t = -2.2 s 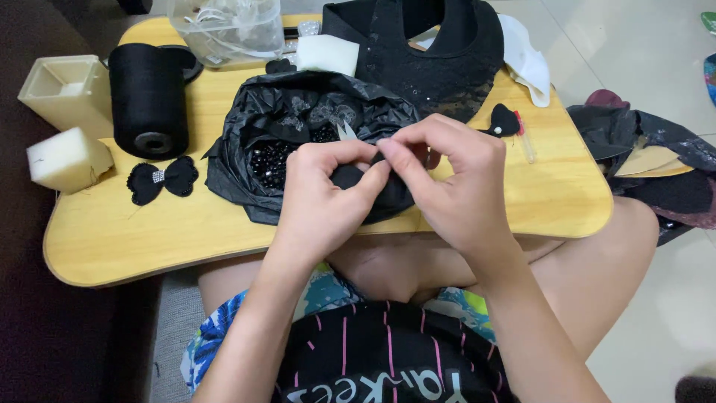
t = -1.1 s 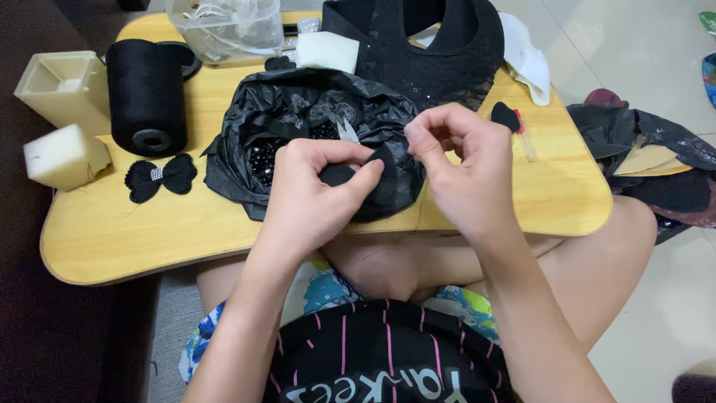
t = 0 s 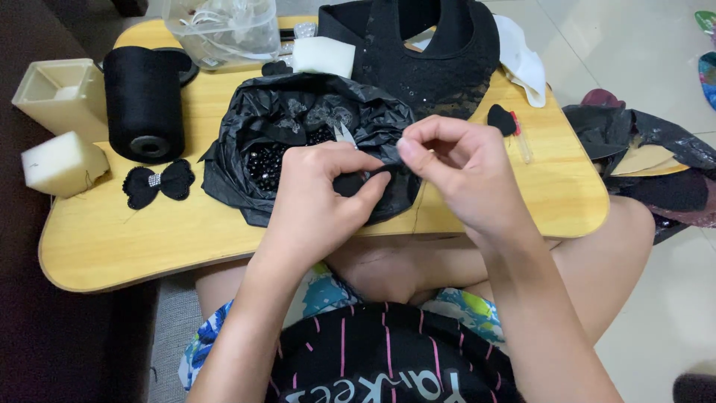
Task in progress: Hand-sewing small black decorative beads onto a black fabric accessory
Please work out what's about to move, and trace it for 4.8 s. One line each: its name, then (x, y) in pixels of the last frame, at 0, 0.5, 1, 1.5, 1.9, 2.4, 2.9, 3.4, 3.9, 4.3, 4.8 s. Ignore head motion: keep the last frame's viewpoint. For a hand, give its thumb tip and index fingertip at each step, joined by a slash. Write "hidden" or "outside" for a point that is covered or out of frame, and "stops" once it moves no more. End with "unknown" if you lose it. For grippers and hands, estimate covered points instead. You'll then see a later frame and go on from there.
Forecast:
black fabric bow with small stud: (365, 178) (359, 172) (354, 170) (355, 170) (361, 175) (362, 176) (484, 118) (474, 118) stops
left hand: (379, 180)/(377, 170) (362, 158)/(369, 164) (355, 156)/(362, 160) (352, 155)/(362, 157) (350, 153)/(353, 162) (350, 154)/(353, 160) (362, 152)/(371, 150) (311, 145)/(323, 144) (297, 148)/(283, 114) (270, 104)/(276, 105) (277, 123)/(296, 119)
right hand: (404, 152)/(400, 147) (404, 137)/(387, 148) (420, 120)/(399, 146) (414, 131)/(403, 153) (386, 166)/(386, 176) (398, 145)/(391, 166) (512, 108)/(510, 120) (505, 105)/(521, 102) (492, 110)/(494, 113) (495, 103)/(495, 111) (334, 117)/(342, 123)

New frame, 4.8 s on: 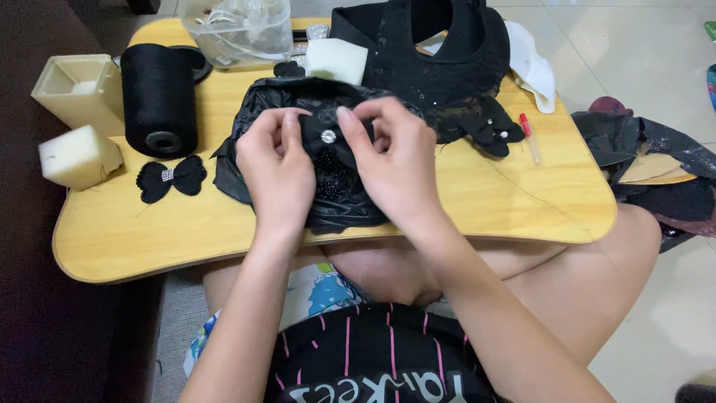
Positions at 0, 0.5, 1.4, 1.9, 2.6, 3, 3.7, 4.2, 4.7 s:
black fabric bow with small stud: (483, 123) (483, 123) (483, 123) (483, 123) (483, 123) (483, 123) (483, 123) (483, 123) (554, 177)
black fabric bow with large round rhinestone: (328, 135) (355, 134) (350, 133) (287, 126) (289, 129) (296, 134) (284, 121) (519, 117) (608, 133)
left hand: (287, 119)/(306, 116) (331, 112)/(330, 130) (324, 108)/(327, 117) (253, 106)/(263, 112) (254, 105)/(263, 112) (261, 106)/(270, 116) (249, 98)/(257, 100) (485, 175)/(495, 131) (530, 190)/(521, 176)
right hand: (345, 115)/(353, 121) (376, 117)/(371, 133) (378, 108)/(368, 118) (345, 106)/(342, 129) (314, 131)/(324, 144) (330, 141)/(332, 152) (338, 111)/(338, 140) (554, 109)/(536, 120) (649, 137)/(620, 150)

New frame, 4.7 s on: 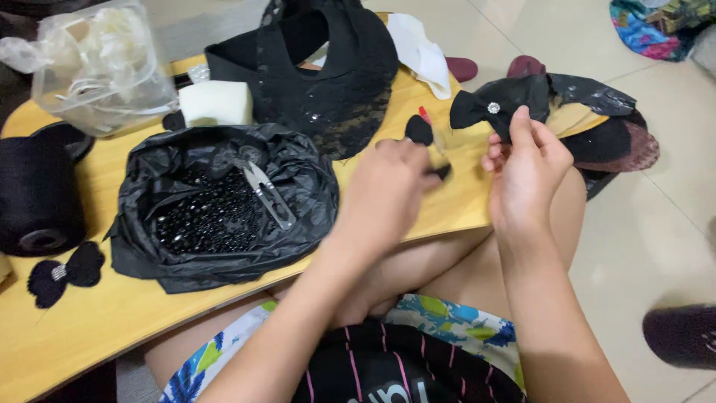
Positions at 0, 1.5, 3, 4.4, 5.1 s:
black fabric bow with small stud: (436, 172) (251, 170) stops
black fabric bow with large round rhinestone: (492, 109) (178, 141) (180, 207) (196, 212) (187, 207)
left hand: (435, 183)/(421, 172) (18, 188)/(45, 194) (191, 209)/(201, 228) (206, 215)/(207, 225) (192, 207)/(208, 218)
right hand: (528, 104)/(508, 122) (206, 120)/(212, 147) (204, 209)/(195, 207) (226, 202)/(218, 200) (227, 200)/(219, 212)

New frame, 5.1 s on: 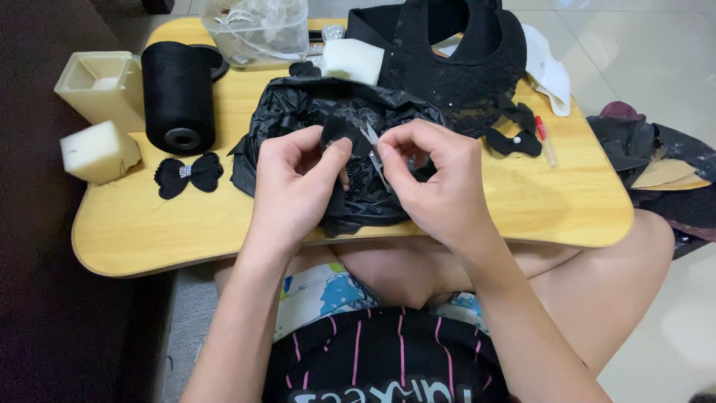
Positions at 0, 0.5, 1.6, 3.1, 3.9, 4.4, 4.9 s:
black fabric bow with large round rhinestone: (336, 146) (340, 149) (340, 158) (361, 169) (358, 176) (362, 186) (363, 185)
left hand: (339, 146)/(351, 160) (340, 147)/(354, 160) (342, 140)/(356, 146) (370, 160)/(374, 163) (369, 167)/(372, 170) (377, 185)/(383, 192) (373, 184)/(376, 194)
right hand: (382, 147)/(375, 155) (380, 157)/(374, 160) (373, 158)/(373, 154) (392, 136)/(389, 149) (396, 135)/(387, 146) (378, 147)/(376, 152) (420, 103)/(406, 162)

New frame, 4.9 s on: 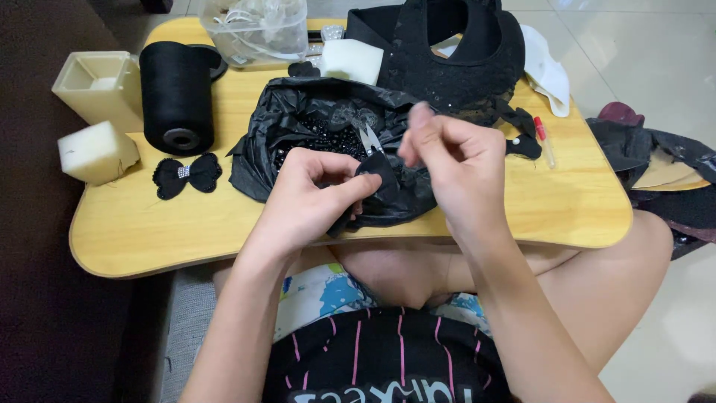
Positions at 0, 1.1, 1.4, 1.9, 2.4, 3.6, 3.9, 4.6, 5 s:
black fabric bow with large round rhinestone: (362, 187) (332, 176) (343, 170) (348, 129) (342, 130) (300, 124) (309, 124) (331, 131) (321, 128)
left hand: (372, 186)/(375, 196) (337, 154)/(343, 152) (329, 155)/(334, 139) (343, 139)/(346, 135) (336, 135)/(341, 134) (293, 121)/(308, 123) (299, 122)/(317, 120) (324, 131)/(335, 127) (313, 126)/(329, 124)
right hand: (419, 105)/(405, 164) (364, 211)/(365, 177) (358, 201)/(353, 150) (395, 132)/(373, 158) (388, 141)/(382, 145) (430, 121)/(430, 130) (393, 135)/(386, 131) (378, 152)/(376, 152) (402, 142)/(401, 148)

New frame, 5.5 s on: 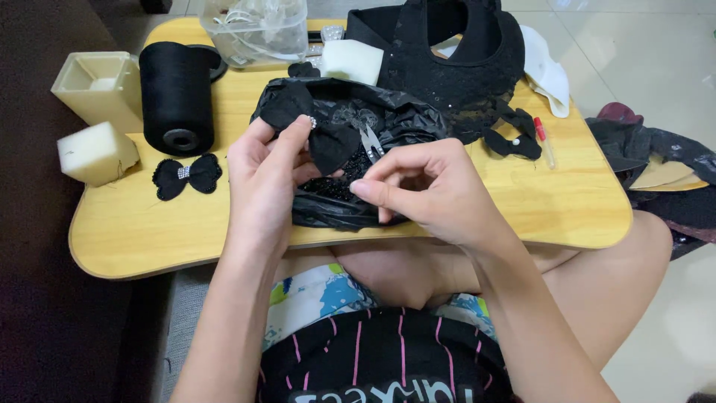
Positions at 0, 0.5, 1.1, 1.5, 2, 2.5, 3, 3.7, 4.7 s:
black fabric bow with large round rhinestone: (310, 124) (324, 129) (320, 149) (339, 154) (333, 176) (238, 187) (157, 192) (136, 207) (174, 187)
left hand: (300, 123)/(315, 121) (315, 131)/(326, 122) (312, 124)/(332, 121) (352, 164)/(357, 173) (334, 176)/(341, 186) (258, 181)/(264, 177) (170, 183)/(172, 182) (152, 203)/(149, 204) (195, 187)/(197, 180)
right hand: (363, 192)/(364, 195) (379, 161)/(367, 165) (352, 189)/(348, 191) (364, 153)/(363, 143) (401, 126)/(387, 150) (239, 152)/(243, 163) (198, 127)/(211, 163) (184, 150)/(211, 194) (211, 187)/(210, 184)

